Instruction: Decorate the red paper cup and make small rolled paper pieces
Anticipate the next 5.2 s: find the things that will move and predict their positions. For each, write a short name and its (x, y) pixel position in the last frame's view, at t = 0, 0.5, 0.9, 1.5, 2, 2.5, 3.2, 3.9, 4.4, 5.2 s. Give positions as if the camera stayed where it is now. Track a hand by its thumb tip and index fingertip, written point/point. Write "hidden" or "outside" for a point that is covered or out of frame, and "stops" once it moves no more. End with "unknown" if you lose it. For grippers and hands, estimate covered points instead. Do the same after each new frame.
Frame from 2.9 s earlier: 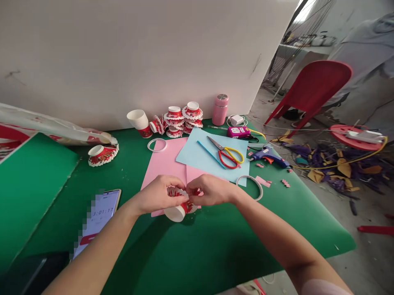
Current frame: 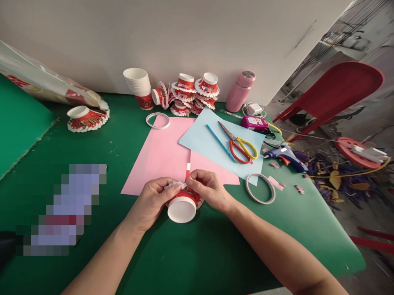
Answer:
left hand: (183, 183)/(184, 187) (181, 183)/(179, 185) (181, 183)/(181, 186) (181, 184)/(180, 188) (182, 185)/(181, 188) (182, 185)/(181, 188) (182, 185)/(179, 187) (181, 182)/(178, 185) (179, 181)/(176, 183) (183, 187)/(184, 192)
right hand: (185, 179)/(188, 187) (193, 176)/(190, 176) (187, 185)/(180, 186) (186, 184)/(184, 186) (187, 182)/(186, 187) (189, 184)/(188, 188) (190, 186)/(188, 189) (189, 182)/(182, 186) (187, 173)/(189, 181) (184, 180)/(186, 186)

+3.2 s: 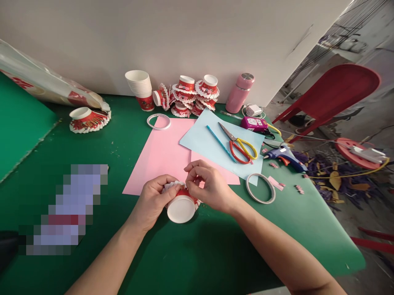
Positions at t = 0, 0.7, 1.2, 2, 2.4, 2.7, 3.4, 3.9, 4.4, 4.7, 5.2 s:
right hand: (191, 186)/(189, 188) (190, 182)/(183, 185) (189, 173)/(190, 180) (185, 179)/(187, 185) (193, 174)/(193, 175) (192, 178)/(186, 178) (191, 190)/(184, 188) (190, 189)/(184, 189) (190, 189)/(185, 187) (197, 168)/(197, 168) (185, 184)/(192, 187)

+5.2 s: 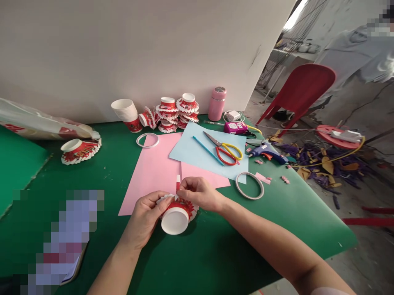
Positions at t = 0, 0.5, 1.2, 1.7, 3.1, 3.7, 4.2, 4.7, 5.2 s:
red paper cup with woven white rim: (177, 215) (175, 218) (177, 174) (171, 172) (159, 178) (164, 180) stops
left hand: (173, 197)/(174, 200) (174, 198)/(174, 203) (161, 186)/(163, 175) (176, 179)/(177, 170) (168, 184)/(165, 175) (173, 186)/(170, 176) (175, 188)/(172, 180) stops
right hand: (174, 194)/(182, 196) (175, 196)/(181, 196) (192, 167)/(195, 169) (186, 179)/(188, 180) (183, 190)/(182, 185) (178, 196)/(175, 197) (177, 191)/(183, 195) (180, 194)/(176, 196) (178, 191)/(183, 195)

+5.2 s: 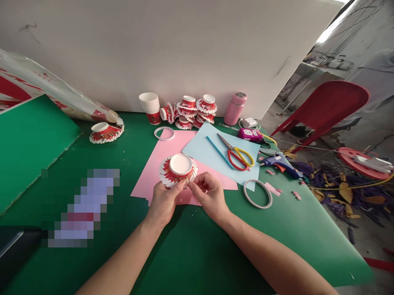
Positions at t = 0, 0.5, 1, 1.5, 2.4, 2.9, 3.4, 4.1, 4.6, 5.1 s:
red paper cup with woven white rim: (179, 170) (182, 170) (187, 169) (185, 169) (188, 207) (187, 202) (183, 193) (182, 202) (184, 203) (178, 210)
left hand: (188, 179)/(187, 172) (189, 179)/(188, 174) (195, 183)/(196, 179) (195, 183)/(194, 177) (198, 189)/(196, 181) (191, 184)/(186, 188) (181, 179)/(181, 185) (183, 185)/(184, 192) (184, 189)/(189, 194) (183, 194)/(186, 204)
right hand: (190, 183)/(193, 188) (191, 178)/(196, 186) (195, 179)/(200, 185) (195, 176)/(198, 185) (201, 198)/(207, 198) (194, 186)/(191, 186) (187, 173)/(185, 175) (187, 186)/(185, 186) (189, 187)/(190, 190) (194, 198)/(192, 198)

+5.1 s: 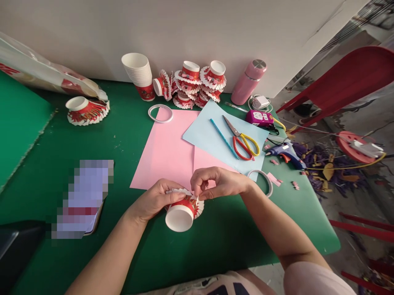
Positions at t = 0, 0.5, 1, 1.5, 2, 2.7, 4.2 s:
red paper cup with woven white rim: (182, 211) (181, 175) (178, 155) (175, 157) (179, 158) stops
left hand: (186, 194)/(190, 202) (139, 157)/(170, 154) (190, 162)/(190, 152) (187, 164)/(187, 158) (189, 168)/(189, 162) (191, 172)/(191, 165) (189, 168)/(189, 159)
right hand: (199, 200)/(196, 198) (202, 170)/(201, 168) (194, 162)/(196, 164) (190, 175)/(190, 173) (195, 175)/(188, 175) (193, 174)/(190, 175) (193, 170)/(194, 174)

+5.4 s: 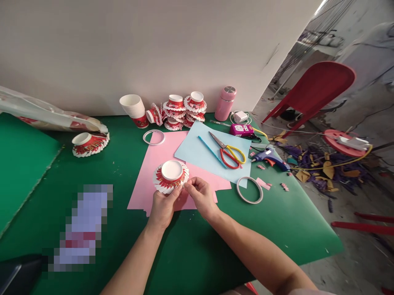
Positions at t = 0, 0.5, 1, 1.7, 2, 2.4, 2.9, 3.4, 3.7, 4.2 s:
red paper cup with woven white rim: (171, 175) (170, 175) (169, 175) (180, 167) (180, 196) (191, 206) (185, 204) (185, 208) stops
left hand: (183, 185)/(181, 175) (183, 185)/(180, 176) (182, 184)/(178, 175) (177, 184)/(186, 182) (152, 175)/(161, 167) (191, 192)/(188, 199) (181, 190)/(181, 195) (182, 195)/(181, 203) stops
right hand: (184, 183)/(187, 188) (184, 181)/(187, 188) (183, 183)/(185, 189) (195, 175)/(195, 180) (198, 193)/(199, 196) (198, 194)/(196, 195) (191, 187)/(192, 189) (189, 192)/(194, 195) (191, 193)/(196, 197) (194, 194)/(197, 196)

